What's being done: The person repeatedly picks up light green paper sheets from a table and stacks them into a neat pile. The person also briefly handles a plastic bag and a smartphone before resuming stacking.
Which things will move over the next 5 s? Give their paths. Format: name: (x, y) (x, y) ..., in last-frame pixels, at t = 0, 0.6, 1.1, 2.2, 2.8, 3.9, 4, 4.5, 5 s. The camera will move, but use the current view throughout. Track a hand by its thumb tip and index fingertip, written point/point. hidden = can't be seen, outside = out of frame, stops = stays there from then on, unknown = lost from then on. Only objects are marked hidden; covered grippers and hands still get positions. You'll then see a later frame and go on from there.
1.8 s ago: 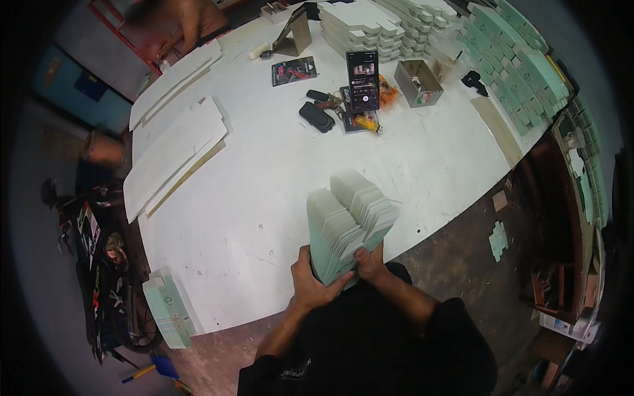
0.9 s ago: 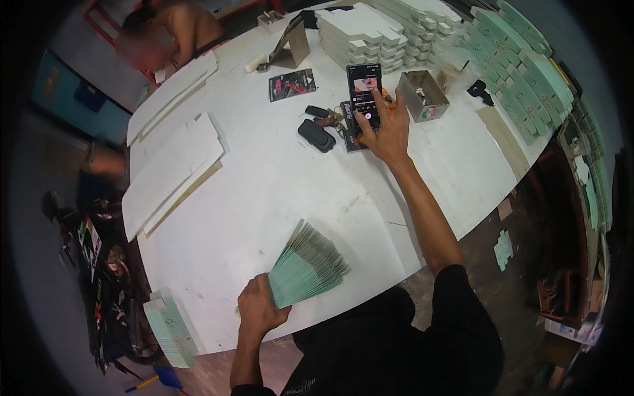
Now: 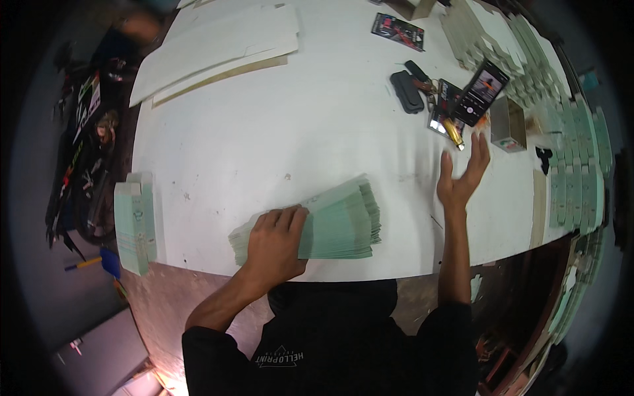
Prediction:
stack of light green flat cartons: (315, 226) (352, 220) (364, 211) (385, 272) (383, 265) (410, 274) (404, 277) (338, 208) (334, 201)
left hand: (296, 252)/(301, 212) (335, 267)/(315, 221) (362, 264)/(331, 218) (376, 339)/(355, 229) (361, 275)/(357, 262) (370, 269)/(359, 215) (367, 272)/(364, 217) (339, 268)/(327, 227) (316, 225)/(313, 171)
right hand: (444, 152)/(475, 133) (373, 254)/(377, 218) (358, 244)/(356, 215) (367, 312)/(408, 243) (366, 285)/(405, 252) (454, 315)/(448, 243) (446, 320)/(445, 234) (377, 252)/(371, 222) (347, 241)/(381, 195)

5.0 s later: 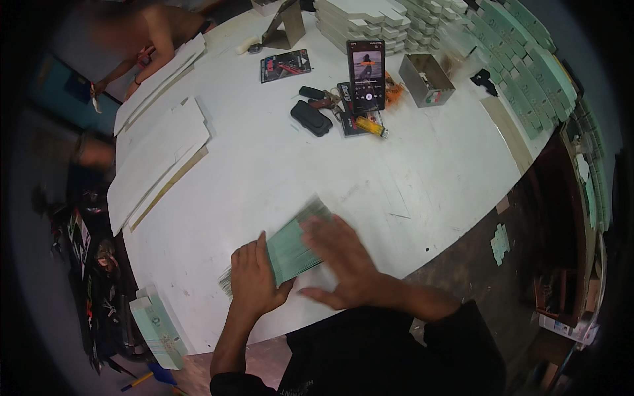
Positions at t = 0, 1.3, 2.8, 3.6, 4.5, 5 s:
stack of light green flat cartons: (284, 252) (290, 250) (277, 294) (294, 285) (293, 293) (322, 291)
thin rubber band: hidden hidden hidden hidden (341, 164) (308, 220)
left hand: (290, 277)/(261, 235) (298, 275)/(276, 236) (273, 317)/(265, 275) (288, 315)/(283, 262) (290, 324)/(285, 262) (325, 315)/(312, 266)
right hand: (304, 282)/(309, 231) (419, 126)/(421, 124) (328, 267)/(315, 257) (333, 244)/(314, 221) (333, 199)/(324, 187) (311, 216)/(302, 207)

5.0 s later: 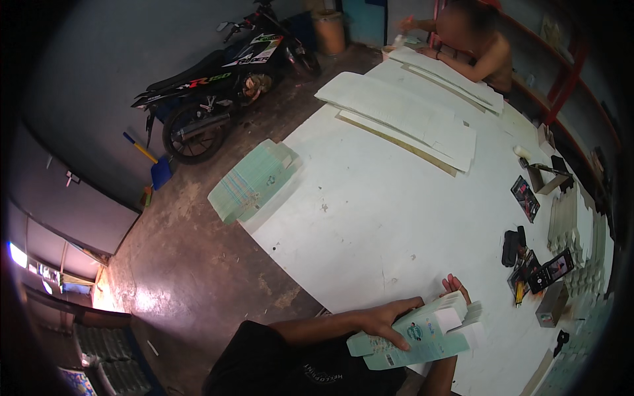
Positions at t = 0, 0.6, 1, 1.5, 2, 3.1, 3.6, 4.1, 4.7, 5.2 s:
stack of light green flat cartons: (418, 335) (421, 307) (419, 310) (423, 302) (421, 243) (426, 285) (431, 289) stops
thin rubber band: (451, 290) (472, 306) (465, 318) (413, 328) (411, 279) hidden hidden hidden hidden hidden
left hand: (405, 349)/(426, 315) (397, 330)/(406, 290) (397, 331)/(409, 290) (403, 321)/(414, 280) (421, 268)/(418, 235) (366, 262)/(380, 220) (361, 275)/(371, 226) (367, 279)/(377, 229) (376, 296)/(383, 241) (371, 299)/(375, 241)
right hand: (459, 291)/(456, 279) (449, 334)/(476, 272) (438, 354)/(461, 293) (416, 337)/(451, 278) (422, 326)/(443, 287) (476, 334)/(483, 288) (472, 340)/(483, 296) (470, 338)/(489, 307) (431, 334)/(481, 310) (446, 344)/(485, 309)

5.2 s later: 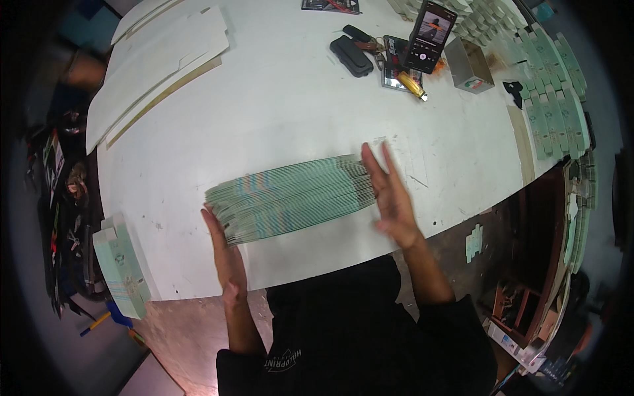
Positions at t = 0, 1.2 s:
left hand: (231, 282)/(203, 210) (205, 265)/(199, 207)
right hand: (368, 228)/(381, 144) (391, 204)/(391, 141)

